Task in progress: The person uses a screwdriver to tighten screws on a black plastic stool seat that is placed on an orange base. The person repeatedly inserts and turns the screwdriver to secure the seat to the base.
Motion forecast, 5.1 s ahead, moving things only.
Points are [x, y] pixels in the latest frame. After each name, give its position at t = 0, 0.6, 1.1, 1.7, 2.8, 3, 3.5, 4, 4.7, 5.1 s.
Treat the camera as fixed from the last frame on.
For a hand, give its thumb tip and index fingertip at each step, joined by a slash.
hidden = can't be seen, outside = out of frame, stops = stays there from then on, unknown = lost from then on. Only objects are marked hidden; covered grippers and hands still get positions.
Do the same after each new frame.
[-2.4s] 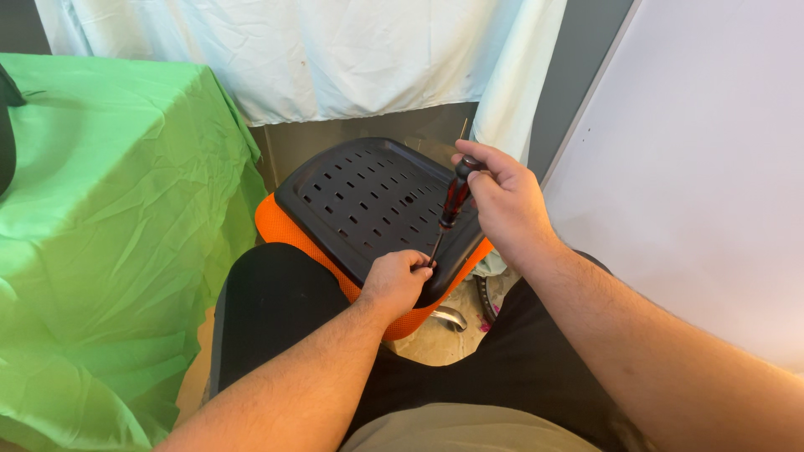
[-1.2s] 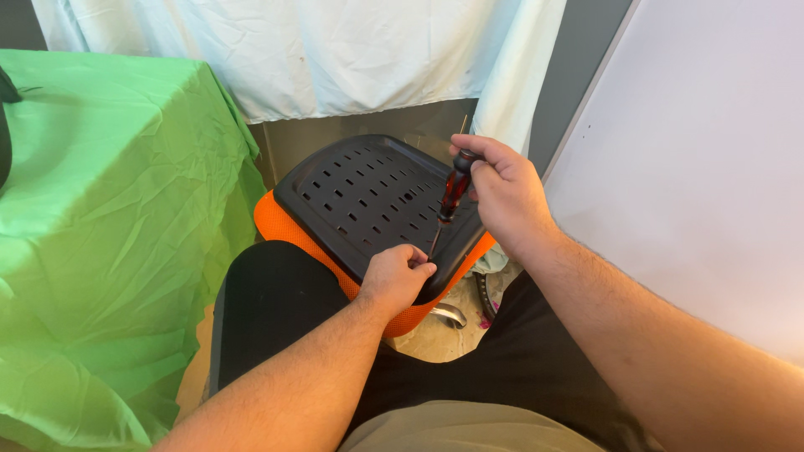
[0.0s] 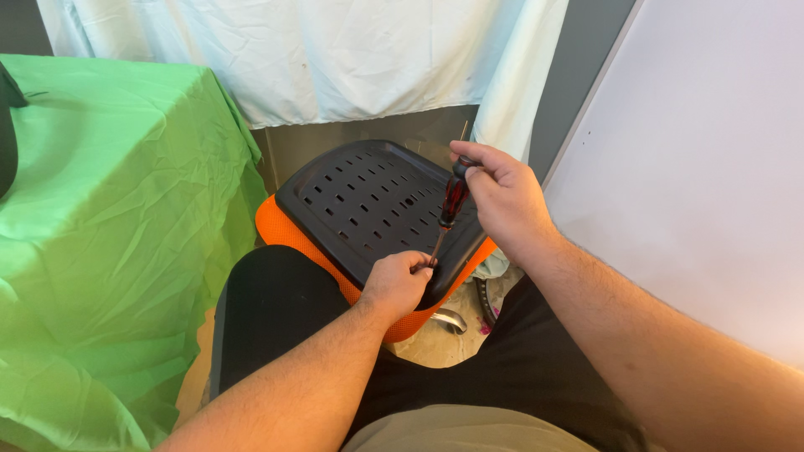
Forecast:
right hand: [470, 168]/[454, 147] [459, 178]/[454, 158] [463, 167]/[459, 140] [459, 172]/[455, 146] [469, 168]/[458, 147] [457, 170]/[452, 149] [462, 181]/[457, 159] [465, 167]/[458, 142] [461, 169]/[459, 146] [453, 178]/[450, 151]

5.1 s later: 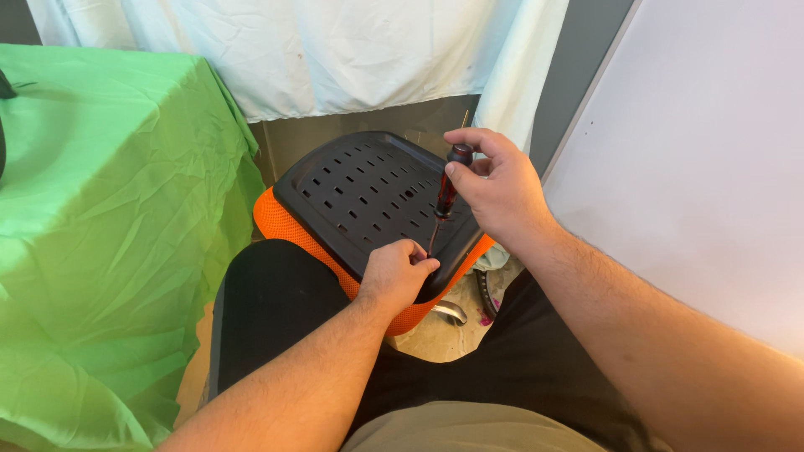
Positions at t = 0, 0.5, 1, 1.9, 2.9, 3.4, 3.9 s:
red and black screwdriver: [446, 195] [439, 196] [465, 172] [454, 234] [465, 215] [460, 220] [445, 232]
black perforated plastic seat panel: [379, 201] [379, 201] [379, 201] [398, 200] stops
orange padded chair base: [304, 241] [304, 241] [304, 241] [321, 253] [356, 277] [353, 271] [408, 279]
left hand: [436, 265]/[422, 263] [434, 262]/[423, 259] [420, 244]/[413, 247] [446, 273]/[435, 253] [428, 257]/[449, 231] [414, 251]/[429, 230] [368, 238]/[376, 212]
right hand: [451, 169]/[449, 142] [445, 172]/[441, 137] [477, 159]/[487, 127] [462, 239]/[471, 221] [480, 232]/[497, 220] [475, 240]/[492, 228] [465, 239]/[479, 232]

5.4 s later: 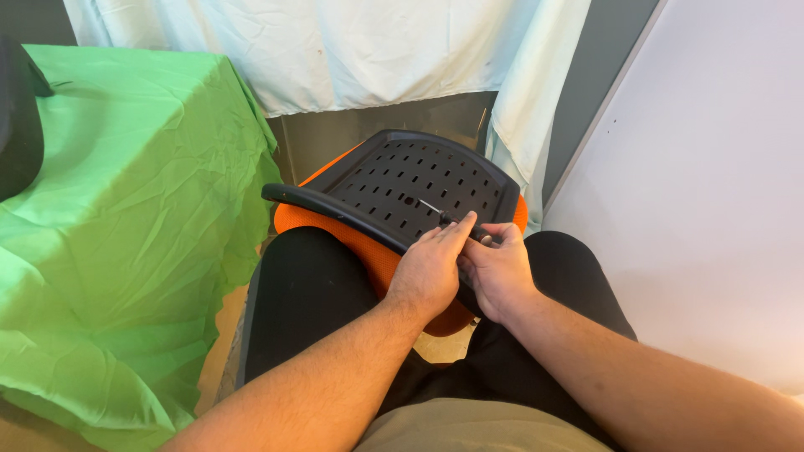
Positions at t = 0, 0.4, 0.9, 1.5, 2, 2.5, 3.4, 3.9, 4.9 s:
red and black screwdriver: [457, 225] [463, 234] [441, 234] [441, 233] [461, 230] [505, 227] [497, 234] [491, 236] [469, 239]
orange padded chair base: [373, 257] [357, 243] stops
left hand: [451, 255]/[469, 214] [449, 254]/[461, 207] [444, 244]/[436, 235] [444, 244]/[441, 223] [457, 255]/[453, 216] [447, 260]/[432, 264] [445, 218]/[448, 214] [447, 216]/[447, 223] [474, 260]/[460, 247]
right hand: [463, 236]/[481, 228] [456, 248]/[471, 230] [456, 258]/[456, 256] [446, 261]/[444, 244] [460, 244]/[463, 222] [499, 228]/[533, 200] [493, 234]/[512, 198] [489, 240]/[506, 202] [481, 228]/[470, 204]

